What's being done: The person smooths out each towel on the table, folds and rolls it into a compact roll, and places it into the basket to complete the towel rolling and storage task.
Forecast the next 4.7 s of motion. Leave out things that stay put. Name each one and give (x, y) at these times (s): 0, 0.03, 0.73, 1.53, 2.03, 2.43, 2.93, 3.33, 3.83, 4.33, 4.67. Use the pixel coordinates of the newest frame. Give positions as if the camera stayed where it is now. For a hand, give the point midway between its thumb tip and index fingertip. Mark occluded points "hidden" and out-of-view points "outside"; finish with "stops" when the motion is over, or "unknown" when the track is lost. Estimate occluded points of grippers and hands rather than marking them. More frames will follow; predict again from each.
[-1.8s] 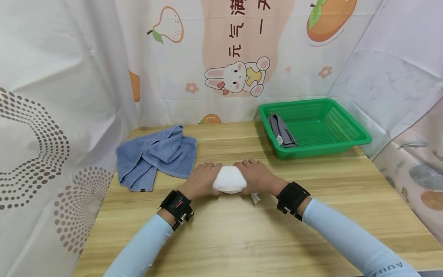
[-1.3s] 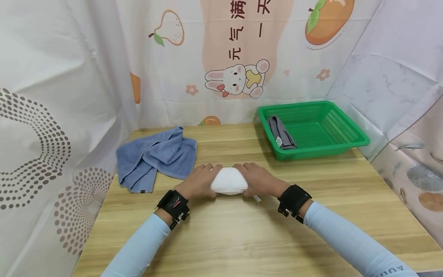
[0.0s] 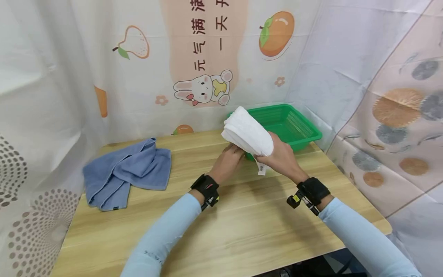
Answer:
white towel: (248, 133) (249, 132) (250, 133) (252, 124) (258, 117) (261, 113) (263, 110) (265, 110) (266, 112) (269, 114) (268, 115)
right hand: (263, 145) (263, 145) (266, 143) (269, 135) (274, 129) (278, 125) (279, 121) (280, 122) (281, 124) stops

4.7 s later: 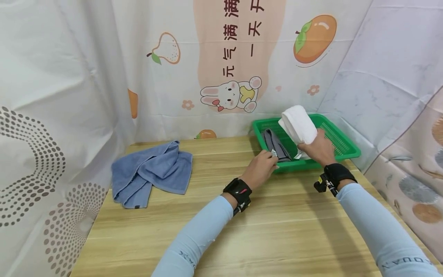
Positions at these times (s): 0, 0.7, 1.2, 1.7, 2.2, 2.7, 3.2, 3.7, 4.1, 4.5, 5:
white towel: (298, 125) (294, 129) (292, 131) (288, 134) (285, 136) (285, 136) (285, 137) (289, 137) stops
blue towel: (150, 172) (150, 172) (150, 172) (150, 172) (150, 172) (150, 172) (150, 172) (163, 169) (202, 179) (228, 183) (228, 192)
left hand: (283, 166) (282, 167) (282, 167) (282, 167) (281, 166) (281, 166) (226, 165) (176, 186) (196, 202) (158, 195) (171, 186)
right hand: (314, 137) (310, 140) (309, 142) (306, 145) (300, 143) (298, 141) (298, 145) (250, 173) (224, 187) (288, 157) (283, 182)

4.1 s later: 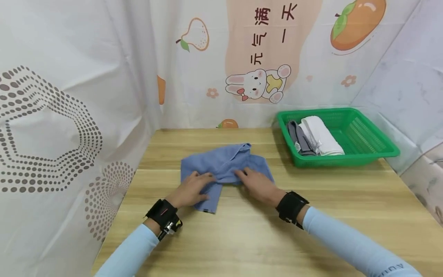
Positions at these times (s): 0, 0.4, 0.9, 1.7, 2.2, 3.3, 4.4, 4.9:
blue towel: (223, 168) (249, 174) (249, 184) (247, 175) (262, 189) (243, 153) (249, 188) (250, 205)
left hand: (216, 190) (181, 180) (194, 173) (172, 165) (200, 178) (127, 151) (157, 149) (144, 181)
right hand: (245, 178) (315, 153) (307, 179) (308, 164) (321, 161) (353, 130) (334, 152) (363, 219)

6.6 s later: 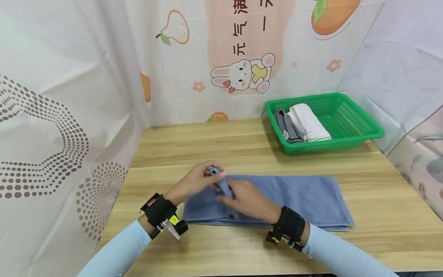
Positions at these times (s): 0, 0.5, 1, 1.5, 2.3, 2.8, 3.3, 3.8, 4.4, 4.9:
blue towel: (267, 196) (267, 198) (243, 193) (247, 196) (240, 191) (240, 181) (236, 177) (234, 177) (235, 172) (235, 170)
left hand: (227, 174) (214, 189) (197, 189) (201, 191) (210, 185) (235, 209) (229, 209) (225, 217) (225, 206) (224, 198)
right hand: (224, 194) (256, 176) (289, 174) (297, 180) (270, 185) (246, 157) (242, 166) (259, 218) (262, 204) (263, 197)

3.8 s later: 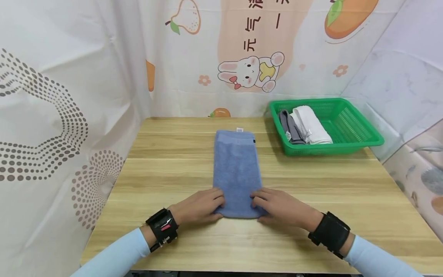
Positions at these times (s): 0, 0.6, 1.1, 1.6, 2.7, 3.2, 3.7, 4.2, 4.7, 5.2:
blue towel: (237, 175) (238, 170) (238, 167) (238, 167) (236, 165) (236, 165) (237, 171) (236, 169) (236, 169) (236, 173)
left hand: (226, 214) (226, 203) (225, 195) (226, 197) (226, 188) (226, 190) (228, 184) (228, 182) (227, 188) (225, 187)
right hand: (259, 217) (263, 203) (265, 196) (261, 198) (260, 185) (260, 187) (262, 185) (261, 180) (260, 186) (264, 191)

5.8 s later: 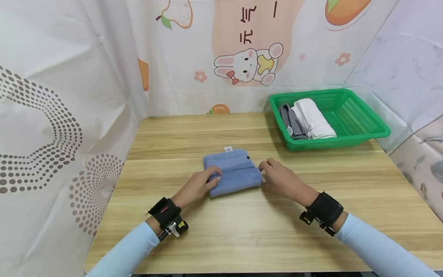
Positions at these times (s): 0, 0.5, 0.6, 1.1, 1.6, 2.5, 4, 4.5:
right hand: (266, 179) (254, 181) (254, 181) (254, 176) (256, 174) (255, 179) (236, 173) (238, 167)

